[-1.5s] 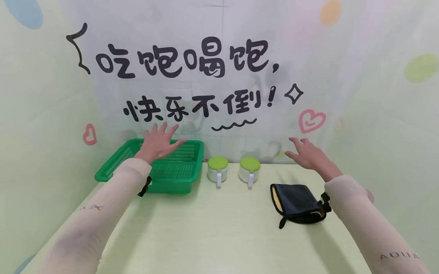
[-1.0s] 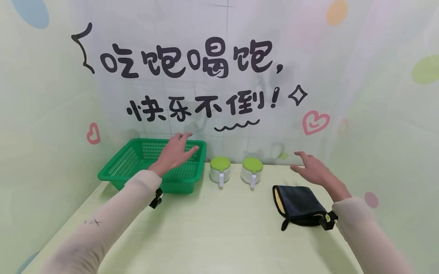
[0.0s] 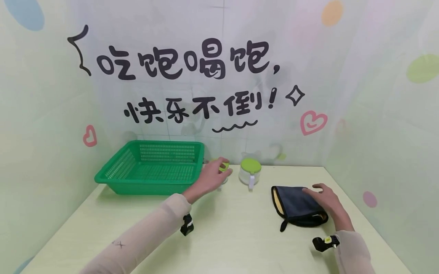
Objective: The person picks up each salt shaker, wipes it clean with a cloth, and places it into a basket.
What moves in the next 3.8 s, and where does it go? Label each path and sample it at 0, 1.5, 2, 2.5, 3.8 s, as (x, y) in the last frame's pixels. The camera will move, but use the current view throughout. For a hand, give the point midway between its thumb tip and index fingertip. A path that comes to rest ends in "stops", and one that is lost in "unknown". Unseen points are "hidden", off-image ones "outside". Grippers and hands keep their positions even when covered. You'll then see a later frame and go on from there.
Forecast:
salt shaker with green lid: (250, 172) (251, 172) (250, 173) (251, 174) (238, 175)
dark gray folded cloth: (298, 205) (302, 199) (304, 194) (305, 194) (294, 192)
left hand: (224, 165) (245, 178) (248, 179) (247, 181) (226, 183)
right hand: (302, 186) (306, 182) (307, 178) (309, 176) (293, 159)

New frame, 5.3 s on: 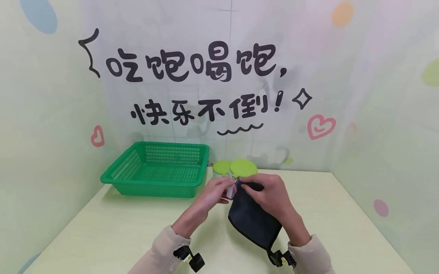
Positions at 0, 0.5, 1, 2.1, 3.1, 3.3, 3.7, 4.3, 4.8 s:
right hand: (234, 184) (230, 194) (231, 194) (233, 190) (233, 187) (234, 183) (236, 183) (234, 194) (237, 186)

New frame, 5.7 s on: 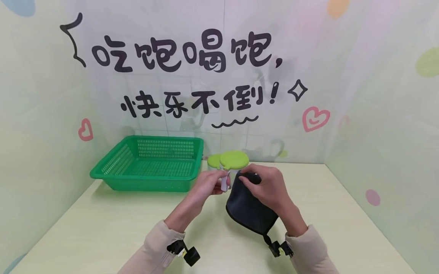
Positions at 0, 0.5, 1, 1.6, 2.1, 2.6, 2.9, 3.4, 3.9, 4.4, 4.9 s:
salt shaker with green lid: (234, 167) (237, 170) (239, 171) (231, 166) (243, 175) (234, 170) (243, 185) (256, 198) (256, 194) (226, 169) (160, 147)
dark gray folded cloth: (251, 205) (259, 198) (262, 191) (248, 184) (261, 186) (251, 184) (261, 193) (271, 210) (276, 206) (267, 182) (280, 180)
left hand: (221, 178) (223, 179) (224, 180) (221, 178) (223, 184) (219, 182) (219, 192) (225, 191) (226, 191) (205, 172) (152, 151)
right hand: (235, 176) (251, 165) (260, 161) (245, 163) (254, 158) (246, 158) (249, 163) (244, 173) (251, 170) (269, 156) (277, 160)

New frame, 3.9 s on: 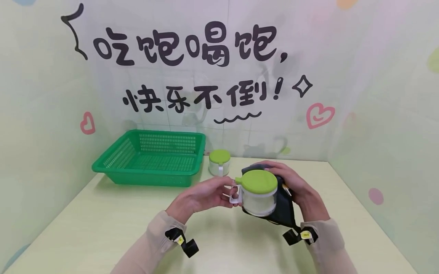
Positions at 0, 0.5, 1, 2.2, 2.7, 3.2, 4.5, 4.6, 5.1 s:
salt shaker with green lid: (259, 192) (227, 165) (162, 142) (150, 153) stops
salt shaker with green lid: (219, 163) (219, 163) (219, 163) (219, 163) (219, 163) (219, 166) (227, 167) (229, 167) (236, 160)
dark gray folded cloth: (279, 203) (270, 179) (282, 178) (280, 183) (277, 183) (277, 183) (274, 189) (272, 187) (259, 194)
left hand: (228, 188) (207, 168) (153, 146) (136, 153) (202, 160) (214, 177) (218, 171) (220, 170) (224, 169)
right hand: (254, 167) (272, 153) (280, 157) (278, 163) (275, 163) (275, 164) (270, 160) (267, 159) (252, 161)

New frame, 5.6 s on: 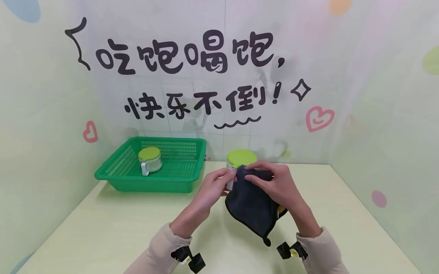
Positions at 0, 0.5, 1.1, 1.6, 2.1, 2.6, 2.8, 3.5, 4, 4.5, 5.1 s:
dark gray folded cloth: (252, 203) (254, 214) (250, 211) (252, 206) (255, 205) (259, 206) (253, 203) (258, 203) (257, 201) (263, 200) (266, 199)
right hand: (240, 173) (234, 185) (232, 184) (237, 178) (239, 178) (242, 177) (242, 174) (246, 174) (245, 174) (248, 172) (250, 171)

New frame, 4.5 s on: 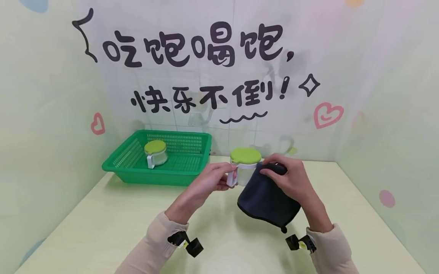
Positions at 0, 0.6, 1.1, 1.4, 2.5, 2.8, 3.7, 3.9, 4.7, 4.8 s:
right hand: (254, 169) (256, 168) (255, 168) (256, 166) (254, 168) (257, 169) (263, 163) (257, 167) (252, 172) (252, 172)

